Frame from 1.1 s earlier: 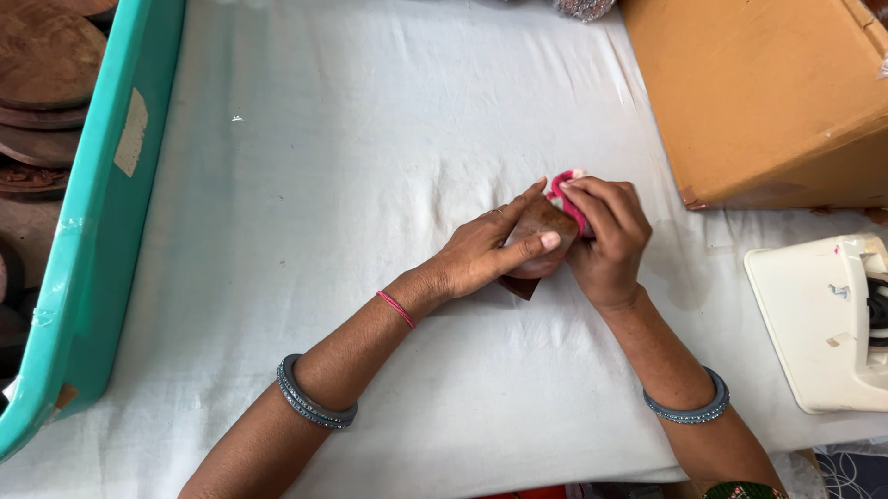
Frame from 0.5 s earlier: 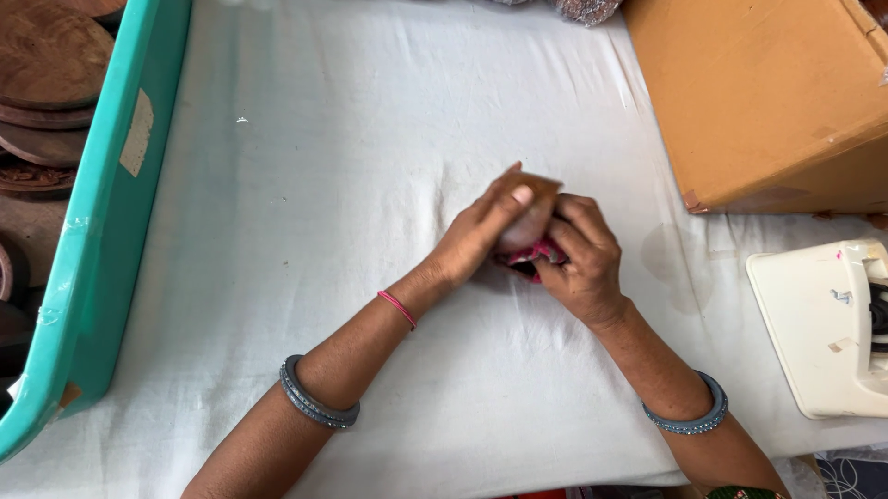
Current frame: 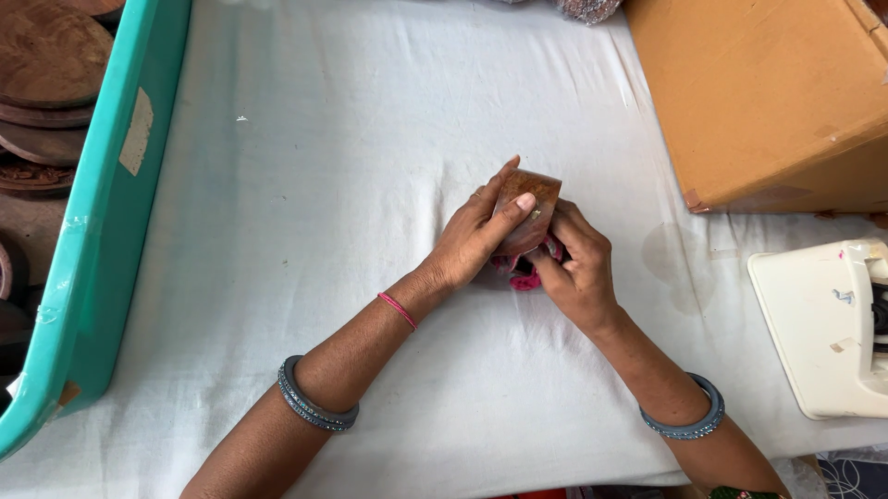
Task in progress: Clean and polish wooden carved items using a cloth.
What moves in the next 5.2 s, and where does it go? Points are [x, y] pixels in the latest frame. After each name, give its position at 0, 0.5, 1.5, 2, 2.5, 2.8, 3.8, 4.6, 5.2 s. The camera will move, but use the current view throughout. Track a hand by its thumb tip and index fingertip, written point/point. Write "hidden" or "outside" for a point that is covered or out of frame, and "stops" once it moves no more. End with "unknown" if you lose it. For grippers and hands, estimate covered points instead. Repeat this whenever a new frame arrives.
small brown wooden box: [524, 218] [528, 218] [524, 218] [516, 212] [520, 217] [519, 218] [536, 240] stops
pink and white cloth: [531, 269] [521, 280] [511, 285] [512, 263] [514, 277] [516, 271] [574, 215] [582, 204] [579, 209]
left hand: [527, 197]/[511, 163] [531, 198]/[517, 163] [536, 211]/[513, 160] [520, 190]/[509, 159] [531, 204]/[514, 161] [528, 202]/[510, 161] [543, 220]/[542, 173] [541, 212]/[533, 191] [547, 224]/[535, 188]
right hand: [528, 240]/[526, 217] [536, 261]/[507, 254] [526, 264]/[500, 253] [518, 252]/[512, 213] [515, 268]/[501, 250] [537, 254]/[522, 239] [556, 215]/[560, 199] [566, 204]/[576, 185] [559, 209]/[573, 188]

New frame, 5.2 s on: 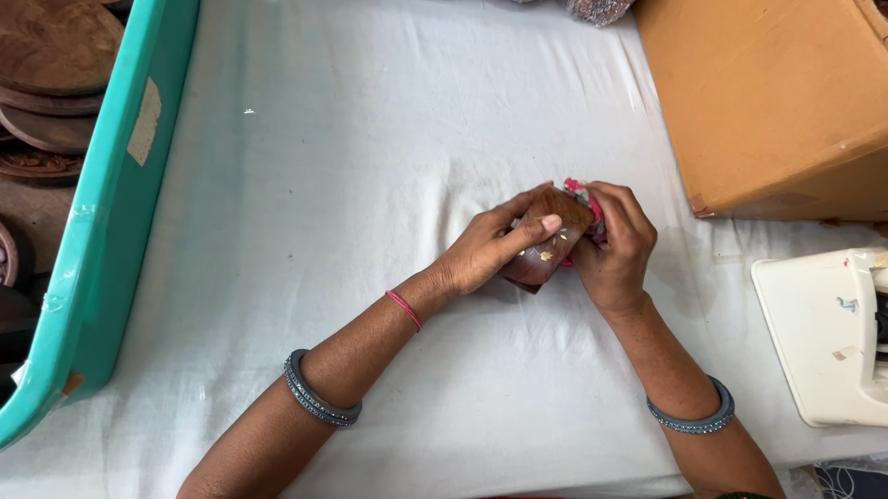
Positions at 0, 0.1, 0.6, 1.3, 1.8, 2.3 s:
small brown wooden box: [547, 238] [552, 230] [552, 240] [553, 241] [552, 240] [535, 217]
pink and white cloth: [586, 209] [586, 210] [595, 210] [590, 196] [586, 201] [562, 250]
left hand: [554, 223]/[542, 187] [553, 221]/[539, 175] [563, 232]/[552, 176] [567, 239]/[551, 181] [556, 227]/[549, 181] [528, 194]/[522, 161]
right hand: [566, 208]/[581, 187] [560, 214]/[571, 196] [573, 205]/[589, 188] [570, 203]/[587, 182] [564, 204]/[577, 189] [555, 226]/[564, 206]

